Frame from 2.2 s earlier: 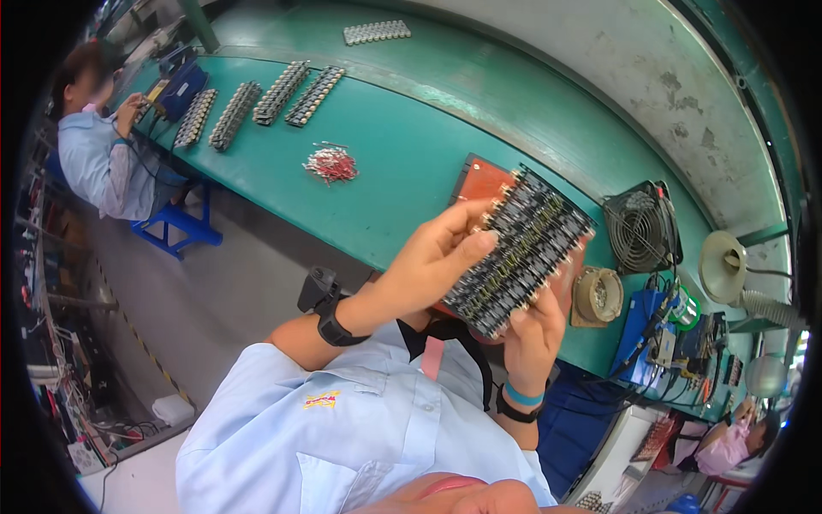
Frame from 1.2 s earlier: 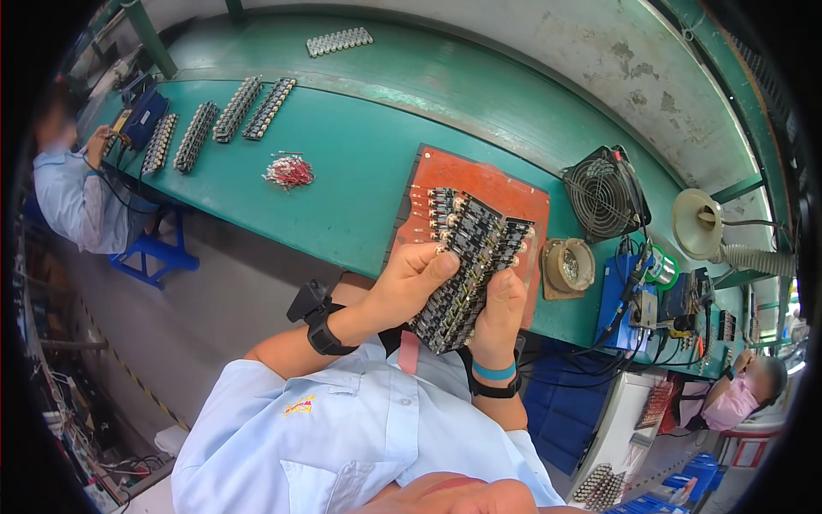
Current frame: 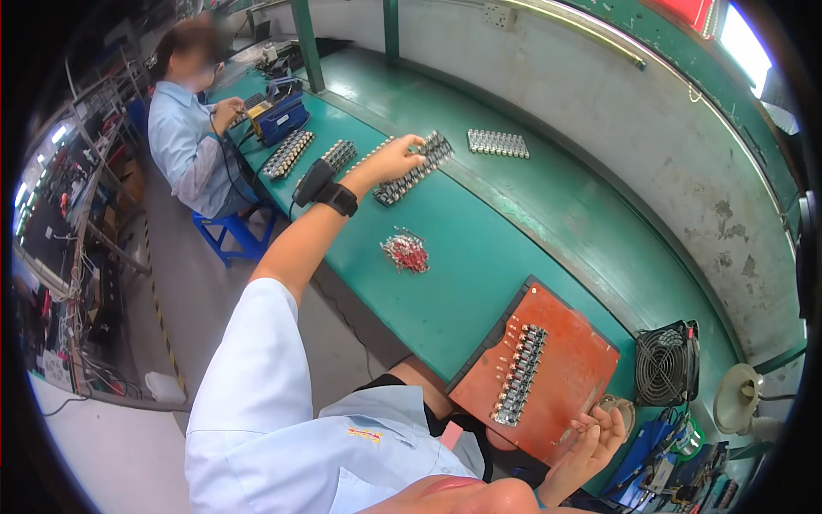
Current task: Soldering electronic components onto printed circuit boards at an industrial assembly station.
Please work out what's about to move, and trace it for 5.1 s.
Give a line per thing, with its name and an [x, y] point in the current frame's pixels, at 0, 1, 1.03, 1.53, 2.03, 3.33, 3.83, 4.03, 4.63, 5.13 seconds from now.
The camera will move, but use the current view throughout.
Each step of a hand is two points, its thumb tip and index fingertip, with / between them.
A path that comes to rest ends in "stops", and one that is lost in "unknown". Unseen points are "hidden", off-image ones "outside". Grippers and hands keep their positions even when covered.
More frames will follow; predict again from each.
black circuit board panel: [415, 168] [432, 182] [432, 182] [440, 189] stops
black circuit board panel: [498, 144] [518, 149] [519, 150] [597, 277] [546, 407] [446, 209] [405, 177] [398, 167] [406, 167] [410, 180]
soldering iron: [654, 454] [654, 454] [654, 454] [654, 454] [654, 454] [654, 454] [654, 454] [654, 454] [651, 456] [625, 464]
left hand: [427, 160]/[425, 142] [504, 162]/[499, 137] [506, 162]/[501, 140] [554, 256]/[550, 271] [545, 375]/[532, 392] [468, 183]/[469, 168] [405, 151]/[405, 143] [394, 143]/[392, 136] [397, 139]/[399, 133] [440, 271]/[451, 258]
right hand: [600, 427]/[618, 408] [598, 423]/[613, 409] [597, 424]/[612, 409] [598, 408]/[604, 380] [565, 415]/[557, 392] [600, 427]/[628, 400] [604, 444]/[615, 432] [628, 469]/[632, 450] [633, 484]/[640, 457] [618, 499]/[629, 472]

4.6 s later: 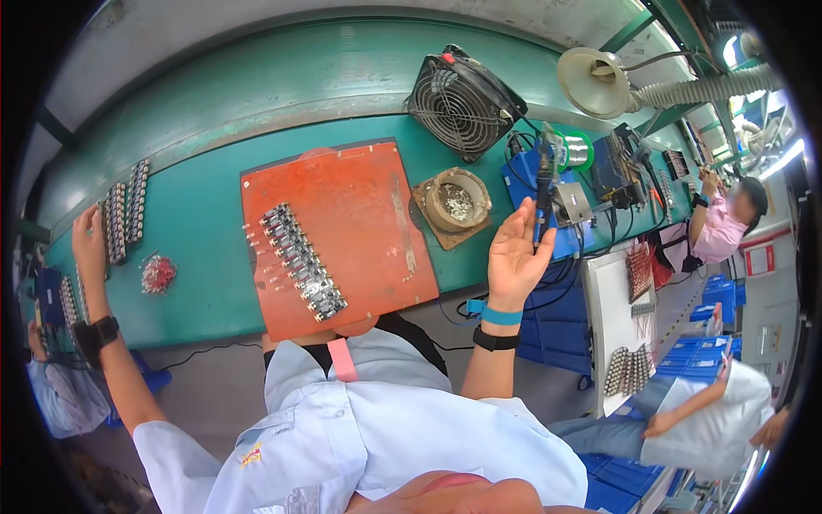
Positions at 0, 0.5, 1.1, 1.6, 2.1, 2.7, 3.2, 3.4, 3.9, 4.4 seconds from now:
black circuit board panel: [116, 222] [113, 239] stops
soldering iron: [543, 193] [523, 222] [469, 222] [413, 229] [410, 225] [412, 214] [416, 220] [407, 245] [361, 291] [361, 297]
pile of short red wires: [157, 274] [157, 274] [157, 274] [160, 278] [212, 242] [202, 249] stops
single short red wire: hidden hidden hidden hidden hidden [208, 269] [204, 276] [265, 305] [347, 328] [344, 330]
left hand: [93, 215]/[92, 207] [154, 286]/[150, 269] [340, 317]/[330, 284] [183, 282]/[165, 246] [231, 246]/[209, 218] [206, 286]/[201, 284] [202, 288]/[199, 289] [257, 316]/[257, 312] [343, 340]/[335, 330] [339, 342]/[332, 335]
right hand: [556, 230]/[533, 202] [554, 256]/[537, 224] [498, 261]/[488, 218] [428, 259]/[427, 213] [417, 246]/[419, 204] [429, 240]/[428, 201] [427, 243]/[426, 202] [406, 274]/[409, 231] [351, 320]/[354, 279] [352, 323]/[357, 284]

